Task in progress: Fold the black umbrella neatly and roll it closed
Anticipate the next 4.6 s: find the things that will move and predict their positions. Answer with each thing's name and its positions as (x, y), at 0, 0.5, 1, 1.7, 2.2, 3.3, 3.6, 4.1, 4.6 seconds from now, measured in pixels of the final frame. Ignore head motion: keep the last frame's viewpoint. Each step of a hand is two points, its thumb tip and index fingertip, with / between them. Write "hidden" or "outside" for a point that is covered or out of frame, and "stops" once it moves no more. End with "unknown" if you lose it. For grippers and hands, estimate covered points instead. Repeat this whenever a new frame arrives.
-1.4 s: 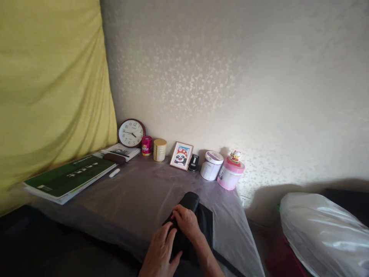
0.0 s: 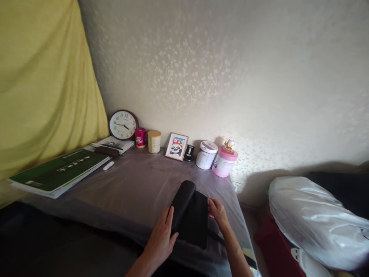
left hand: (173, 231)/(173, 207) (168, 237)/(172, 207) (166, 237)/(172, 210) (174, 230)/(175, 211) (170, 231)/(173, 209) (170, 231)/(172, 208) (171, 230)/(172, 207) (170, 231)/(172, 207) (167, 233)/(171, 208)
right hand: (209, 199)/(206, 200) (196, 197)/(195, 195) (180, 190)/(182, 185) (173, 198)/(171, 198) (173, 200)/(169, 200) (201, 199)/(201, 195) (199, 197)/(198, 193) (188, 188)/(190, 185) (185, 193)/(185, 187)

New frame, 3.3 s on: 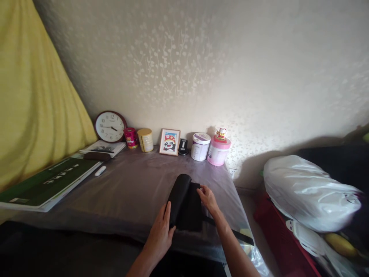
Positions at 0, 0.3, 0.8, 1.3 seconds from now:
right hand: (199, 189)/(198, 186) (196, 188)/(195, 184) (184, 181)/(186, 178) (181, 187)/(181, 181)

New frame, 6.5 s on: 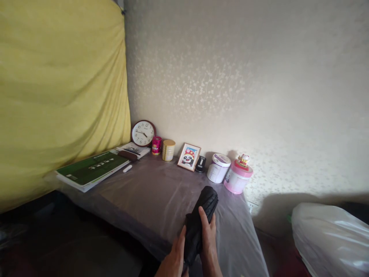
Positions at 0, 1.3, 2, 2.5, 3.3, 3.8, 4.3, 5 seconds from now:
black folding umbrella: (199, 223) (197, 227) (192, 222) (190, 225) (189, 223) (188, 226) (188, 225) (184, 221)
left hand: (183, 275)/(185, 228) (184, 272)/(186, 221) (179, 251)/(179, 214) (174, 251)/(182, 216) (173, 252)/(186, 225) (172, 257)/(179, 223) (167, 259)/(178, 224) (162, 235)/(167, 213)

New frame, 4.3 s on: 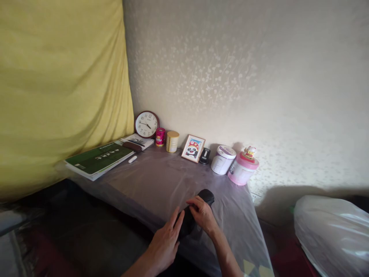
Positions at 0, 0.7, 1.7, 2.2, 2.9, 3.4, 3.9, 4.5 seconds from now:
black folding umbrella: (193, 214) (189, 210) (194, 207) (197, 204) (194, 210) (203, 218) stops
left hand: (174, 243)/(184, 212) (169, 221)/(172, 202) (162, 220)/(174, 193) (173, 227)/(176, 217) (180, 233)/(184, 212) (173, 236)/(182, 208) (177, 243)/(184, 209) (176, 251)/(186, 220)
right hand: (192, 207)/(186, 204) (219, 217)/(216, 215) (220, 223)/(214, 218) unknown

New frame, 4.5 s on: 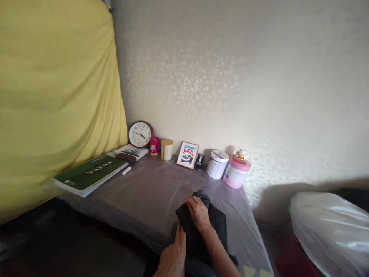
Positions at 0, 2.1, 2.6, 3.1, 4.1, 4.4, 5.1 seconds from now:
left hand: (174, 265)/(183, 229) (177, 260)/(190, 224) (176, 260)/(190, 223) (177, 260)/(189, 223) (182, 250)/(187, 228) (188, 246)/(191, 236) (180, 254)/(189, 222)
right hand: (188, 203)/(185, 205) (234, 245)/(228, 234) (224, 228)/(225, 228) (221, 216)/(221, 219) (190, 203)/(187, 202) (189, 207)/(183, 206) (194, 199)/(189, 198)

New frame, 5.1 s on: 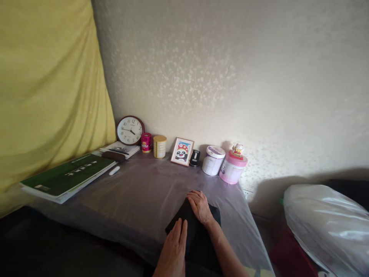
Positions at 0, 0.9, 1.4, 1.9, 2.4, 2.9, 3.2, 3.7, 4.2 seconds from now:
left hand: (176, 260)/(185, 224) (177, 255)/(184, 220) (176, 256)/(184, 222) (175, 258)/(182, 222) (176, 254)/(178, 223) (175, 253)/(173, 228) (182, 250)/(183, 227) (177, 256)/(181, 222) (175, 257)/(179, 220)
right hand: (190, 198)/(185, 197) (219, 210)/(217, 216) (217, 204)/(216, 214) (196, 192)/(195, 192) (189, 211)/(184, 201) (176, 233)/(177, 211) (182, 220)/(175, 218) (189, 194)/(184, 194) (222, 209)/(218, 210)

